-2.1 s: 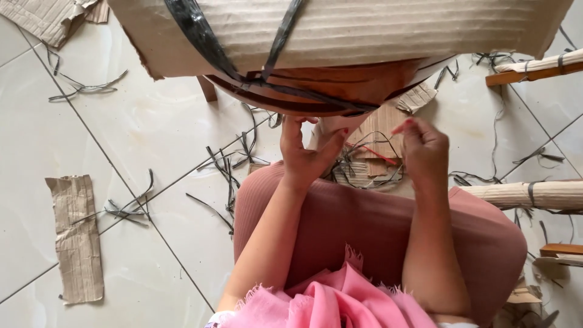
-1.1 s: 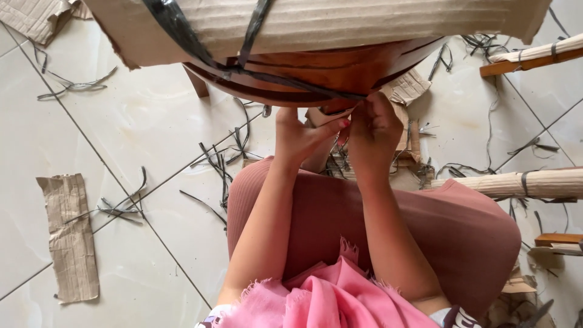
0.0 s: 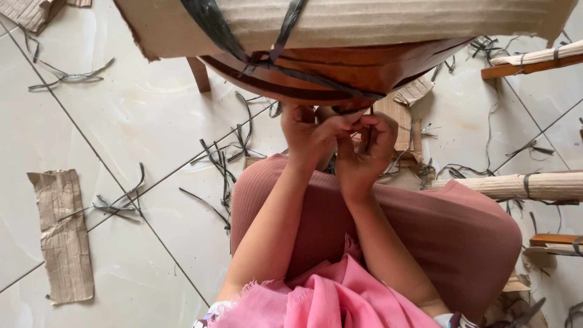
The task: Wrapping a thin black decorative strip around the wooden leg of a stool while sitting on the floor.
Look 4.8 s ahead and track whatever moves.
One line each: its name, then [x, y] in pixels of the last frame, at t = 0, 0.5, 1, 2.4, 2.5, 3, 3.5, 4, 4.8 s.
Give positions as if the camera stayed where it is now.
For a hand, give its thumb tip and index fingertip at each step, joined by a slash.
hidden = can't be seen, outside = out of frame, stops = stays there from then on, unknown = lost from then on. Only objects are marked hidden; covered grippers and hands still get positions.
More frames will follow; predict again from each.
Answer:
thin black plastic strip: [370, 118] [342, 125] [341, 125] [366, 132] [363, 133] [354, 131] stops
left hand: [354, 124]/[323, 97] [341, 134]/[336, 135] [348, 127]/[360, 123] [349, 128]/[361, 130] [355, 129]/[359, 131] [354, 129]/[356, 135] [357, 130]/[357, 136] [356, 128]/[356, 134] [344, 136]/[335, 139]
right hand: [338, 122]/[364, 116] [335, 116]/[362, 112] [382, 123]/[377, 113] [381, 136]/[381, 139] [373, 134]/[373, 135] [356, 134]/[358, 126] [364, 144]/[373, 115] [369, 142]/[376, 120] [382, 143]/[396, 134]

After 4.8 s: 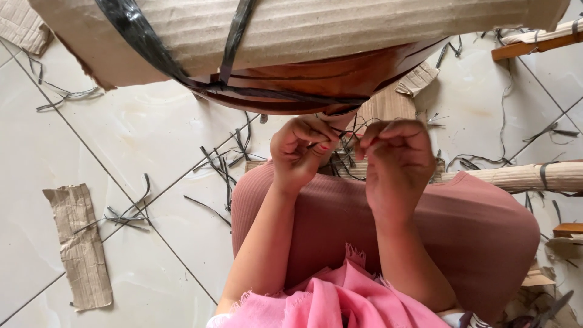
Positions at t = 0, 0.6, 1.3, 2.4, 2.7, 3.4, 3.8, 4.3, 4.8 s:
thin black plastic strip: [343, 134] [327, 136] [321, 136] [320, 126] [328, 126] [341, 136] [345, 138] [334, 136] [332, 136]
left hand: [331, 139]/[322, 142] [296, 123]/[298, 123] [293, 117]/[292, 119] [318, 127]/[312, 127] [326, 134]/[320, 139] [335, 137]/[328, 136] [334, 136]/[334, 140] [333, 134]/[328, 132] [332, 135]/[326, 131]
right hand: [372, 143]/[386, 134] [322, 161]/[327, 176] [327, 170]/[329, 182] [333, 120]/[342, 147] [332, 119]/[342, 148] [346, 149]/[347, 172] [334, 159]/[341, 185] [326, 157]/[335, 167] [319, 159]/[328, 168]

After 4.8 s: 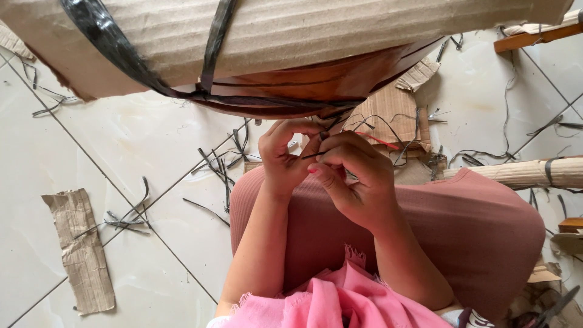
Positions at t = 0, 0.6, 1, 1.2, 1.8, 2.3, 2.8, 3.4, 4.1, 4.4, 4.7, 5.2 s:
left hand: [325, 134]/[319, 130] [324, 134]/[320, 131] [324, 135]/[318, 133] [325, 135]/[319, 133] [313, 128]/[319, 133] [312, 129]/[316, 135] [310, 129]/[314, 138] [322, 143]/[298, 121] [316, 136]/[300, 122] stops
right hand: [311, 162]/[321, 170] [311, 164]/[321, 172] [311, 165]/[317, 174] [310, 164]/[317, 174] [331, 150]/[348, 121] [317, 143]/[316, 139] [318, 137]/[317, 134] [329, 129]/[319, 129] [329, 131]/[324, 129] [327, 131]/[320, 132] stops

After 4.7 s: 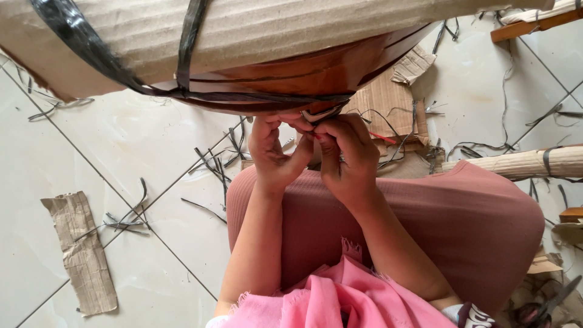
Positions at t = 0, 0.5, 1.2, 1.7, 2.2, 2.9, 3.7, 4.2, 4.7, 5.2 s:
thin black plastic strip: [313, 127] [313, 125] [312, 124] [309, 125] [308, 127] [307, 126] [296, 115] stops
thin black plastic strip: hidden hidden hidden hidden hidden [395, 114] [395, 114] [395, 114] [380, 112] [389, 118]
left hand: [312, 133]/[297, 117] [310, 133]/[294, 118] [312, 132]/[292, 119] [311, 131]/[293, 119] [306, 126]/[301, 124] [288, 119]/[283, 110] [312, 169]/[303, 171] [340, 185]/[332, 185] [346, 188]/[338, 185] [294, 156]/[293, 153]
right hand: [319, 126]/[313, 129] [319, 128]/[313, 130] [317, 128]/[313, 132] [318, 130]/[314, 133] [318, 130]/[315, 133] [329, 132]/[322, 137] [403, 198]/[398, 193] [372, 159]/[372, 156] [357, 128]/[363, 117] [402, 107]/[398, 109]

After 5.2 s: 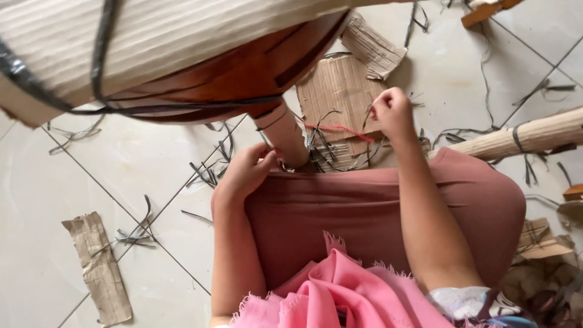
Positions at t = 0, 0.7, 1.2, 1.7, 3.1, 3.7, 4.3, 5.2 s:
thin black plastic strip: [370, 113] [315, 105] [302, 106] [299, 120] [275, 148] [279, 148] [273, 144] [290, 136]
left hand: [275, 157]/[277, 156] [254, 125]/[258, 113] [270, 114]/[275, 104] [252, 138]/[250, 139] [269, 147]/[270, 144] [280, 160]/[274, 154] [246, 135]/[246, 142] [280, 150]/[276, 147]
right hand: [380, 101]/[376, 104] [320, 86]/[321, 86] [302, 105]/[299, 113] [318, 125]/[318, 125] [281, 155]/[271, 154] [282, 154]/[278, 153] [287, 148]/[285, 146] [307, 136]/[307, 138]

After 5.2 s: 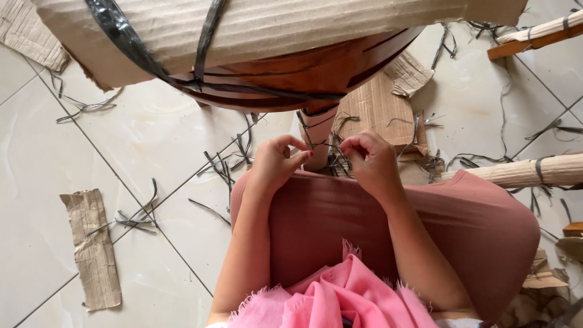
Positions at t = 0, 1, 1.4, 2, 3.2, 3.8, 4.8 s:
left hand: [309, 157]/[305, 153] [313, 154]/[310, 157] [321, 159]/[322, 156] [317, 148]/[315, 156] [314, 151]/[315, 152] [313, 153]/[316, 152] [321, 155]/[318, 156]
right hand: [341, 147]/[342, 149] [335, 154]/[335, 152] [327, 159]/[329, 157] [331, 152]/[333, 148] [321, 155]/[322, 152] [318, 158]/[320, 154] [320, 159]/[320, 149]

